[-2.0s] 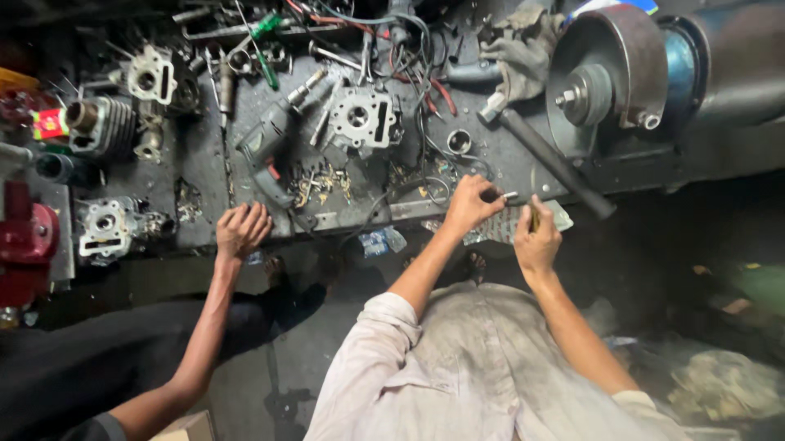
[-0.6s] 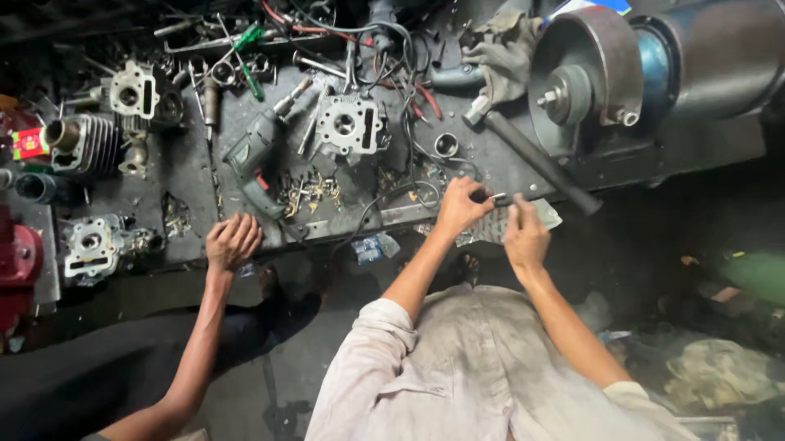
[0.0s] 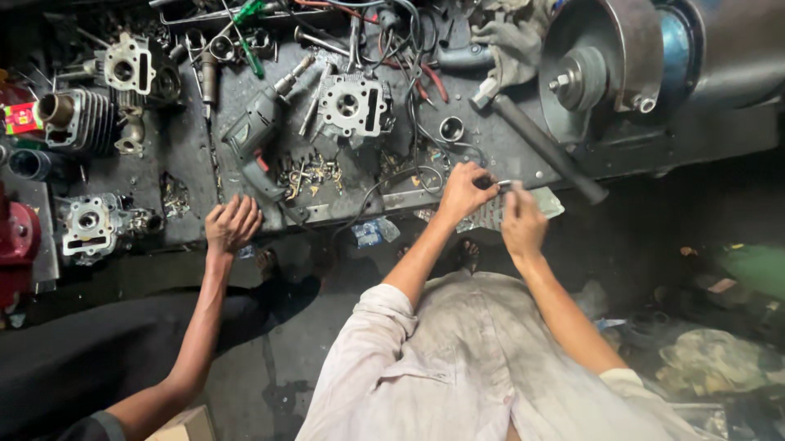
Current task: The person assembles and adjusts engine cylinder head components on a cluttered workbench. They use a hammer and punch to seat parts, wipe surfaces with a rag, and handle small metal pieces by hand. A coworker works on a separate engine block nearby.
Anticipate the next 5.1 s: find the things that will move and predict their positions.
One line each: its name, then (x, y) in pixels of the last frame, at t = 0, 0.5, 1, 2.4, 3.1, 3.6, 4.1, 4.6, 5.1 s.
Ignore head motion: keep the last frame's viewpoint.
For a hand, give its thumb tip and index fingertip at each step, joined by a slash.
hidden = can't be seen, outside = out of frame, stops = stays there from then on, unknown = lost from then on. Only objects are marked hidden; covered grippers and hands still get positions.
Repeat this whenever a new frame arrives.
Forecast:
yellow-handled file: (515, 192) (541, 193) (535, 196) (532, 191) (532, 193) (531, 190) (532, 191) (527, 191) (540, 195)

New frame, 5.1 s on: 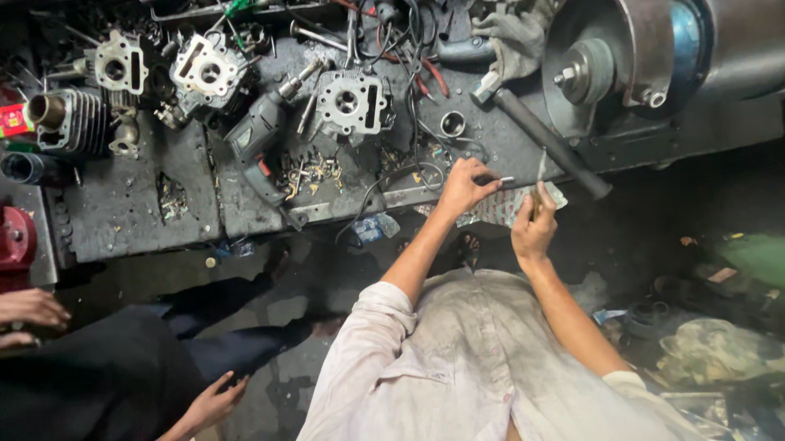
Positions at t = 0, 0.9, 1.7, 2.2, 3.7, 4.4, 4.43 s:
yellow-handled file: (538, 187) (524, 192) (515, 191) (501, 188) (503, 189) (514, 182) (499, 184)
right hand: (520, 195)/(531, 179) (509, 199)/(517, 181) (510, 201)/(521, 184) (506, 202)/(512, 184) (504, 199)/(510, 182) stops

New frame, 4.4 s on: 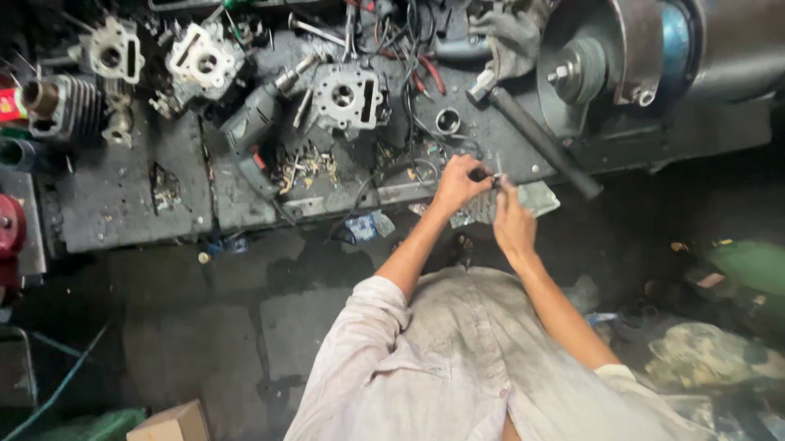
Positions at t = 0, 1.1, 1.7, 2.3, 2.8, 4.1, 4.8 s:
yellow-handled file: (502, 185) (507, 189) (536, 197) (509, 192) (504, 192) (509, 192) (512, 191)

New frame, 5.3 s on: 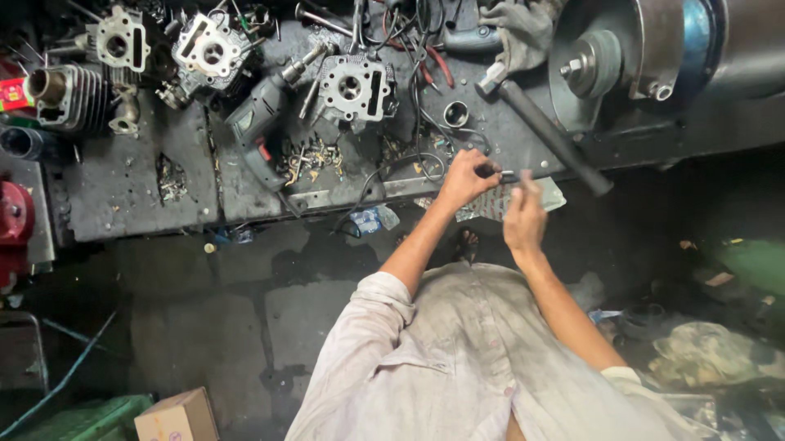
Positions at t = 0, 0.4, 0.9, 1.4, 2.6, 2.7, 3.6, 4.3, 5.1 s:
small metal valve guide: (505, 174) (507, 179) (507, 177) (502, 176) (478, 231) (479, 232) (484, 234) (469, 237) (451, 240)
yellow-handled file: (524, 184) (524, 187) (525, 186) (516, 164) (476, 53) stops
left hand: (498, 184)/(496, 173) (497, 181)/(495, 170) (497, 181)/(495, 170) (499, 184)/(494, 174) (471, 236)/(469, 227) (473, 235)/(471, 226) (476, 242)/(473, 232) (468, 247)/(466, 239) (447, 244)/(446, 240)
right hand: (516, 196)/(526, 176) (511, 194)/(522, 173) (510, 191)/(518, 171) (509, 178)/(515, 155) outside outside (535, 438)/outside (528, 344)/(513, 367) (555, 276)/(546, 259)

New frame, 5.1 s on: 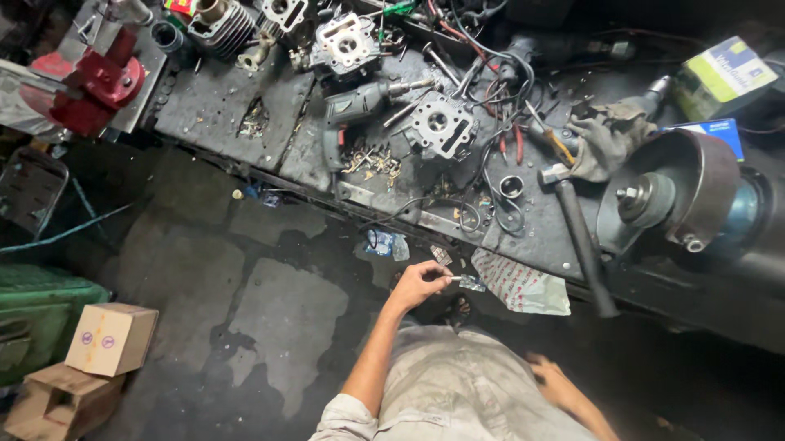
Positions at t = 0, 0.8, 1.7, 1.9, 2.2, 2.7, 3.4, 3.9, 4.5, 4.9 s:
small metal valve guide: (455, 278) (424, 270) (407, 252) (406, 252) (401, 252) (399, 249) (399, 236) (399, 232) (428, 195) (429, 190)
black smartphone: hidden hidden (534, 350) (548, 341) (593, 321) (582, 307) (561, 296) (544, 295) hidden hidden
left hand: (450, 279)/(450, 276) (419, 272)/(420, 269) (400, 253)/(403, 252) (399, 253)/(402, 250) (394, 254)/(398, 253) (390, 251)/(394, 249) (391, 236)/(395, 236) (392, 231)/(397, 231) (422, 196)/(425, 194) (423, 192)/(424, 190)
right hand: (528, 359)/(526, 340) (514, 367)/(502, 341) (537, 385)/(530, 344) (530, 375)/(541, 332) (599, 367)/(610, 309) (623, 330)/(580, 286) (602, 313)/(566, 272) (592, 313)/(548, 269) (482, 349)/(489, 331) (487, 328)/(488, 304)

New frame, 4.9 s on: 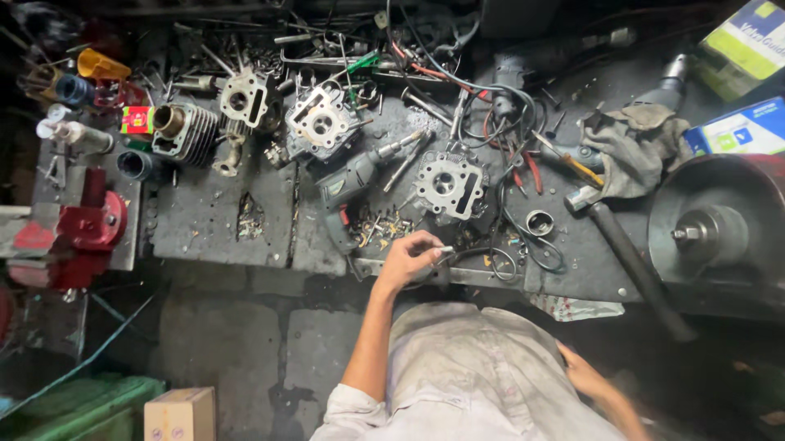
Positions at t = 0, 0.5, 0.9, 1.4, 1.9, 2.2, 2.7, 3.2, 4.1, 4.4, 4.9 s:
small metal valve guide: (445, 249) (403, 227) (394, 213) (392, 209) (399, 208) (434, 225) (485, 199) (480, 195) (472, 188) (485, 181) (444, 174)
grey aluminium cylinder head: (450, 187) (450, 187) (450, 187) (450, 187) (450, 187) (450, 187) (437, 176) (452, 165) (441, 201) stops
left hand: (439, 253)/(439, 249) (400, 233)/(403, 228) (388, 215)/(391, 211) (385, 211)/(389, 208) (394, 212)/(396, 208) (424, 228)/(424, 221) (414, 173)/(399, 153) (410, 164)/(433, 165) (408, 198)/(401, 173) (410, 204)/(405, 178) (408, 204)/(403, 179)
right hand: (544, 364)/(536, 331) (503, 325)/(505, 310) (497, 308)/(502, 295) (513, 323)/(500, 303) (503, 323)/(502, 316) (468, 255)/(466, 229) (495, 197)/(488, 197) (464, 170)/(460, 174) (476, 197)/(469, 202) (488, 189)/(484, 186) (449, 175)/(446, 166)

